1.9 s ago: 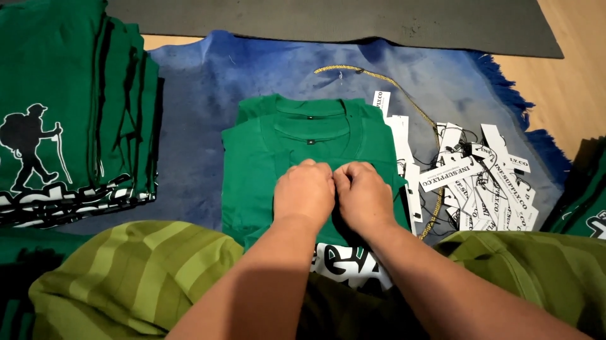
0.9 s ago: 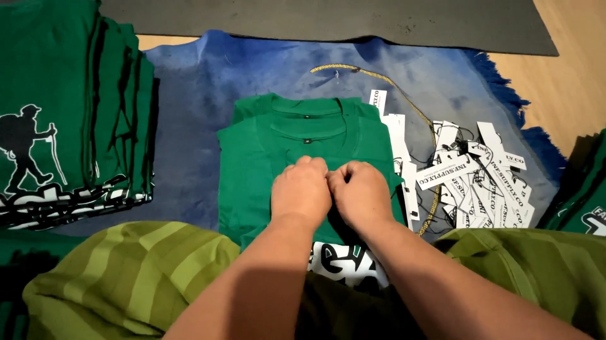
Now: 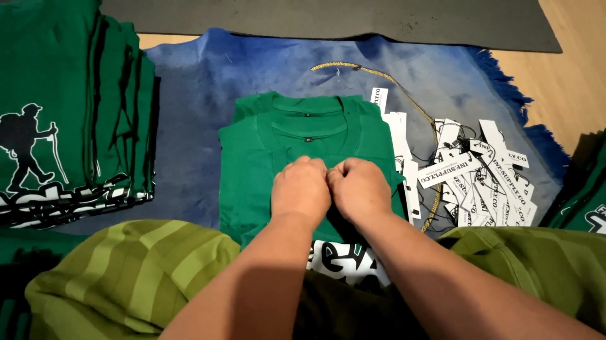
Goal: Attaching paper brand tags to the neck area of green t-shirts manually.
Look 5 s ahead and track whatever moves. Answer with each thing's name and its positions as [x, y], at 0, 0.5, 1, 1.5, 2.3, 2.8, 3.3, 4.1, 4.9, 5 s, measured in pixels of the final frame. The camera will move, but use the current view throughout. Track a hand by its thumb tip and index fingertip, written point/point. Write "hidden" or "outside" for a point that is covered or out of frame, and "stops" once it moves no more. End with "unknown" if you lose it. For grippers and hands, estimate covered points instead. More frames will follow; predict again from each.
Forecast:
white paper brand tag with black string: hidden hidden hidden hidden hidden hidden [395, 182] [365, 189] [358, 205] [354, 209]
left hand: [326, 176]/[317, 181] [324, 178]/[324, 187] [323, 173]/[326, 181] [320, 169]/[319, 176] [323, 165]/[322, 170] [268, 153]/[274, 147] [313, 191]/[320, 194] [278, 183]/[281, 189] [338, 229]/[336, 231] [342, 235]/[342, 234]
right hand: [338, 176]/[336, 189] [343, 168]/[338, 182] [341, 170]/[337, 183] [335, 175]/[333, 186] [332, 177]/[328, 180] [343, 194]/[347, 170] [398, 195]/[397, 168] [372, 198]/[377, 182] [361, 205]/[349, 205] [355, 205]/[349, 205]

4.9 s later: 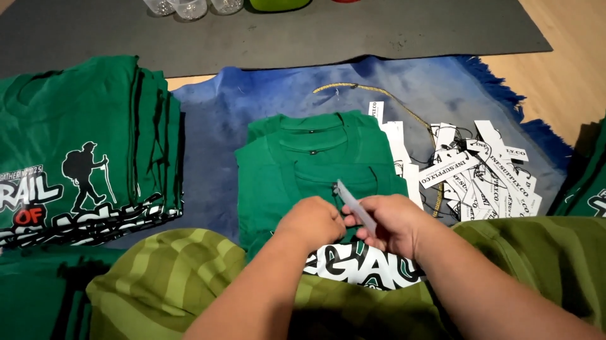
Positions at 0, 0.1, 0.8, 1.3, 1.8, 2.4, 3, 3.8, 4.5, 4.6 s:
white paper brand tag with black string: [356, 208] [353, 212] [339, 219] [341, 218] [336, 208] [335, 213] [342, 208] [346, 213] [336, 205] [341, 205]
left hand: [338, 229]/[338, 233] [343, 236]/[344, 236] [335, 206]/[329, 212] [332, 207]/[330, 216] [335, 206]/[332, 214] [319, 195]/[325, 200] [312, 199]/[316, 201] [308, 187]/[295, 176] [334, 212]/[335, 216] [333, 211]/[339, 217]
right hand: [358, 208]/[349, 209] [353, 208]/[350, 209] [345, 213]/[344, 205] [339, 203]/[345, 198] [338, 224]/[335, 217] [340, 211]/[344, 202] [345, 204]/[342, 198] [355, 212]/[350, 211] [336, 204]/[334, 202] [332, 199]/[333, 204]

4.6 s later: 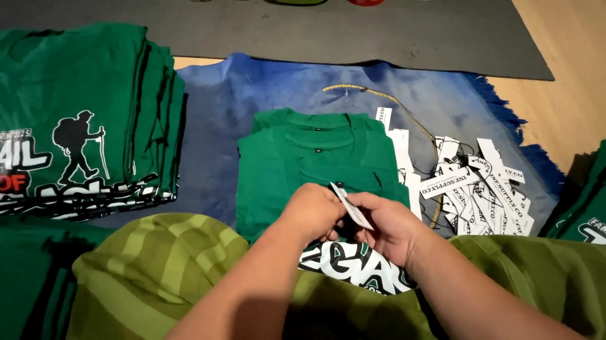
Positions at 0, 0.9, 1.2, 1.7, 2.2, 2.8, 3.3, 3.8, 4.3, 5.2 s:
white paper brand tag with black string: [351, 206] [350, 209] [353, 205] [352, 199] [356, 198] [356, 197] [356, 191] [359, 190] [356, 194] [348, 190]
folded green t-shirt with white lettering: [334, 242] [334, 242] [334, 242] [334, 238] [336, 240] [335, 241] [333, 233] [337, 232] [341, 245] [338, 256]
left hand: [340, 211]/[345, 217] [335, 209]/[340, 212] [323, 208]/[337, 198] [324, 201]/[330, 209] [327, 206]/[332, 208] [331, 202]/[338, 205] [285, 181]/[299, 175] [318, 183]/[324, 189] [329, 213]/[331, 218] [338, 232]/[335, 233]
right hand: [343, 199]/[343, 204] [341, 199]/[349, 203] [345, 197]/[351, 196] [346, 192]/[354, 190] [354, 189]/[354, 190] [354, 189]/[352, 187] [355, 184]/[358, 179] [358, 183]/[362, 178] [352, 188]/[359, 183] [352, 194]/[360, 187]

